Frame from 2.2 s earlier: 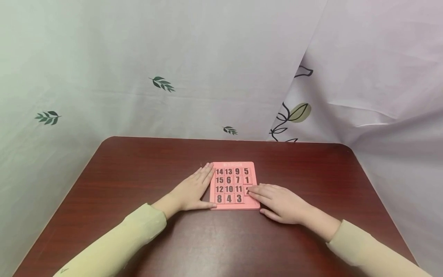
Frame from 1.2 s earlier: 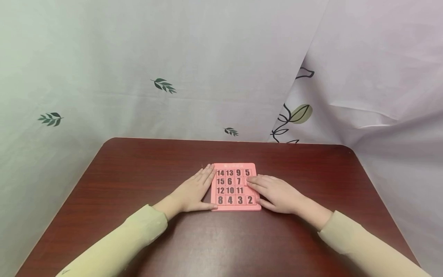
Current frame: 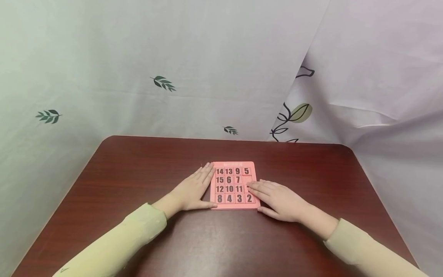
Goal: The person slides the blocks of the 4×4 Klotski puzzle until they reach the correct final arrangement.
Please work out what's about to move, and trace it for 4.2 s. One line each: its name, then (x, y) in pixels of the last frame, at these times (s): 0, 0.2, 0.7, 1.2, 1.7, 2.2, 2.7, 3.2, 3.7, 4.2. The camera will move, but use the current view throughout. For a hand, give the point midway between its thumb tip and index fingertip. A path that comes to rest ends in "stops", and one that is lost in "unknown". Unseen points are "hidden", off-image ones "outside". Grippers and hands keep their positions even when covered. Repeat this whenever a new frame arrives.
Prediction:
pink number 5 tile: (246, 171) (246, 171) (247, 172) (248, 180) stops
pink number 9 tile: (237, 171) (237, 171) (237, 171) (237, 171) (238, 171) (246, 171) (247, 171) hidden hidden hidden
pink number 13 tile: (228, 172) (228, 172) (228, 172) (228, 172) (228, 172) (228, 172) (228, 172) (229, 171) (238, 171) hidden
right hand: (250, 200) (249, 193) (247, 181) (248, 191) (240, 181) (241, 180) (242, 179) (225, 180) (235, 180) (224, 180)

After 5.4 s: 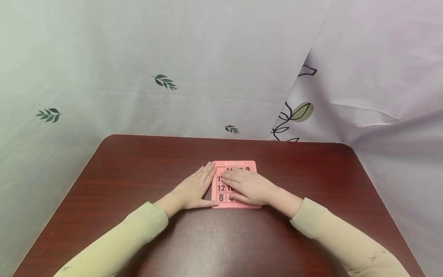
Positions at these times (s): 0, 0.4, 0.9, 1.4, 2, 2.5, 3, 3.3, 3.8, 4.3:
pink number 15 tile: (221, 179) (221, 173) stops
pink number 12 tile: (221, 188) (221, 188) (221, 188) (221, 187) (221, 179) stops
pink number 8 tile: (221, 198) (221, 198) (221, 198) (221, 198) (221, 198) (222, 196) (221, 188) stops
right hand: (223, 188) (221, 185) (220, 186) (220, 198) (220, 192) (221, 209) (220, 197) (223, 198) (232, 208) (230, 207)

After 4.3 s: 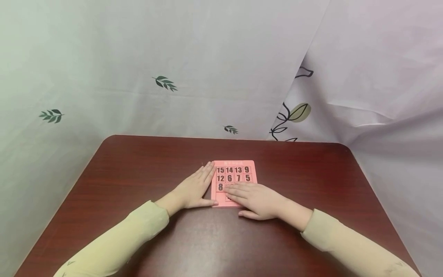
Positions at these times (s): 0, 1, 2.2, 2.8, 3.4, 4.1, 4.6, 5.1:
right hand: (229, 206) (236, 207) (246, 205) (247, 208) (250, 196) (249, 199) (250, 201) (251, 206)

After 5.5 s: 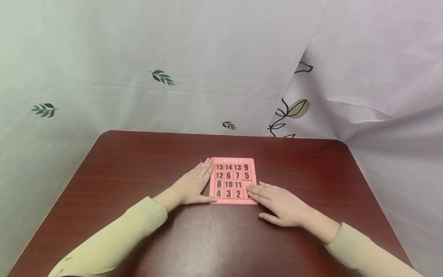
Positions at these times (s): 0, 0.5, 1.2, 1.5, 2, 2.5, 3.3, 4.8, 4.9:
pink number 5 tile: (246, 175) (247, 176) (247, 185) (247, 185) (247, 185) (247, 185) hidden hidden hidden
right hand: (251, 205) (246, 190) (246, 180) (246, 183) (243, 182) (236, 178) (227, 177) (222, 177) (218, 177)

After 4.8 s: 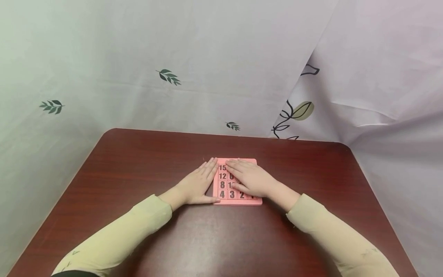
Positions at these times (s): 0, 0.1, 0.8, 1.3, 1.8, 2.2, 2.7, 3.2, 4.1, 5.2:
pink number 15 tile: (222, 168) (222, 168) (232, 168) stops
pink number 12 tile: (222, 176) (222, 176) (222, 176) (222, 176) (223, 168) stops
pink number 8 tile: (222, 185) (222, 185) (222, 185) (222, 185) (222, 185) (223, 185) (223, 176) stops
pink number 4 tile: (222, 194) (222, 194) (222, 194) (222, 194) (222, 194) (222, 194) (222, 194) (223, 194) (223, 184) (223, 184)
right hand: (225, 177) (222, 177) (231, 177) (222, 187) (221, 176) (223, 196) (223, 188) (224, 201) (229, 198) (231, 204)

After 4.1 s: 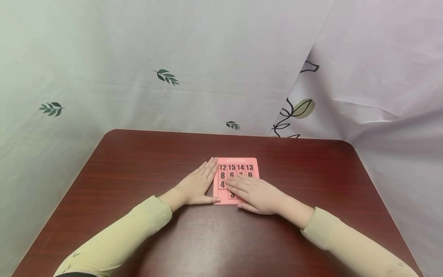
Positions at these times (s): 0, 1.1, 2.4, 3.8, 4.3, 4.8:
right hand: (228, 198) (231, 204) (234, 206) (246, 199) (251, 197) (252, 206)

